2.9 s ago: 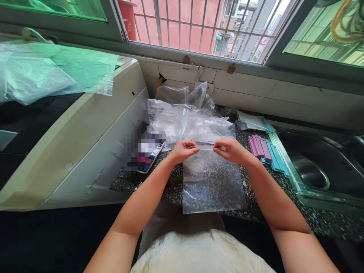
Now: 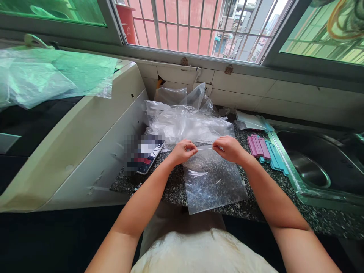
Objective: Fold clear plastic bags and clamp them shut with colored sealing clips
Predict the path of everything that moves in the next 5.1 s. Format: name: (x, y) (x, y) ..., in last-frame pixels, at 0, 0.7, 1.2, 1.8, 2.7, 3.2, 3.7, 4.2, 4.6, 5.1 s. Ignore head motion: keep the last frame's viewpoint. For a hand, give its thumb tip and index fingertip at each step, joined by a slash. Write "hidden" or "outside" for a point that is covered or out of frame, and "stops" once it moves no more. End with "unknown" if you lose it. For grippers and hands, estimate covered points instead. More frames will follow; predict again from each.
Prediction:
clear plastic bag: (213, 175) (210, 176) (209, 176) (208, 174) (207, 175) (207, 174) (208, 174) (207, 174) (206, 175) (205, 177)

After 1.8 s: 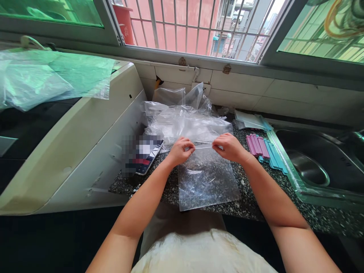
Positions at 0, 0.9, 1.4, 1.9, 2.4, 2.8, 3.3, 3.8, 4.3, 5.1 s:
clear plastic bag: (207, 174) (206, 175) (206, 174) (207, 174) (206, 174) (205, 175) (204, 177) (204, 176) (204, 176) (199, 177)

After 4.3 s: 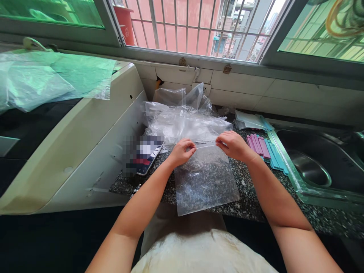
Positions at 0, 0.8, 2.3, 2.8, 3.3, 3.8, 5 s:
clear plastic bag: (204, 177) (199, 178) (199, 181) (200, 179) (198, 181) (196, 183) (199, 179)
right hand: (216, 143)/(217, 145) (212, 145)/(213, 147) (210, 144)/(211, 147) (210, 143)/(212, 146) (207, 145)/(209, 149) (206, 145)/(208, 148) (205, 146)/(205, 149)

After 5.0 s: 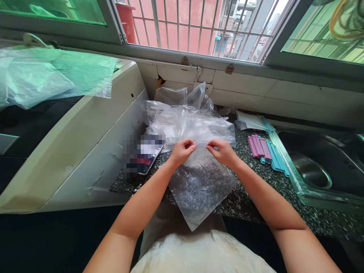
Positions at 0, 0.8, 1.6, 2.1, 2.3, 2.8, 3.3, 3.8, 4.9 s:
clear plastic bag: (200, 180) (199, 184) (198, 185) (198, 178) (198, 179) (198, 178) (197, 174) (197, 174) (197, 170)
left hand: (196, 146)/(193, 149) (197, 145)/(195, 148) (197, 144)/(195, 148) (190, 139)/(188, 141) (190, 139)/(188, 142) (189, 139)/(188, 141) (185, 136)/(184, 138) (186, 136)/(184, 138) (182, 134)/(181, 136)
right hand: (207, 147)/(206, 150) (203, 150)/(202, 152) (201, 151)/(200, 153) (203, 150)/(203, 155) (203, 150)/(204, 155) (203, 150)/(204, 154) (207, 150)/(209, 154) (207, 150)/(210, 154) (214, 152)/(218, 155)

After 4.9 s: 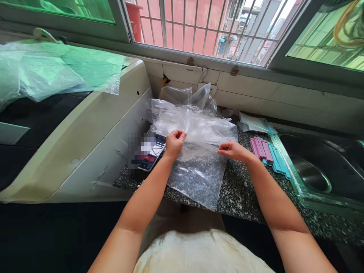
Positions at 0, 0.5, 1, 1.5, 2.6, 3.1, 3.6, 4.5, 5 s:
clear plastic bag: (199, 169) (199, 169) (199, 169) (199, 170) (199, 171) (200, 173) (200, 175) (201, 179) (201, 181)
left hand: (186, 133)/(185, 135) (185, 132)/(185, 135) (186, 133)/(185, 136) (187, 134)/(186, 136) (190, 135)/(188, 138) (191, 136)/(190, 138) (193, 137)/(191, 140) (197, 141)/(195, 143) (200, 142)/(197, 144)
right hand: (217, 152)/(220, 155) (223, 151)/(225, 153) (224, 154)/(227, 156) (225, 155)/(227, 156) (220, 157)/(222, 158) (217, 158)/(218, 158) (216, 159)/(222, 160) (210, 157)/(214, 161) (212, 158)/(216, 162)

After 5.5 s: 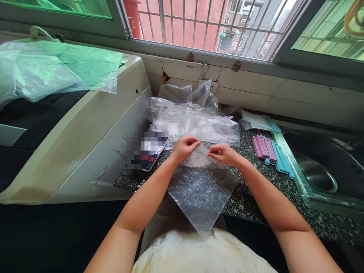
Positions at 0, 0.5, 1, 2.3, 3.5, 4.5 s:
clear plastic bag: (202, 184) (203, 185) (204, 177) (198, 182) (205, 173) (208, 161)
left hand: (202, 143)/(200, 145) (202, 143)/(200, 144) (198, 144)/(198, 146) (200, 150)/(200, 153) (196, 145)/(196, 147) (191, 141)/(191, 144)
right hand: (207, 154)/(211, 159) (208, 155)/(213, 159) (214, 150)/(217, 154) (213, 154)/(217, 157) (219, 144)/(221, 148) (214, 145)/(215, 150)

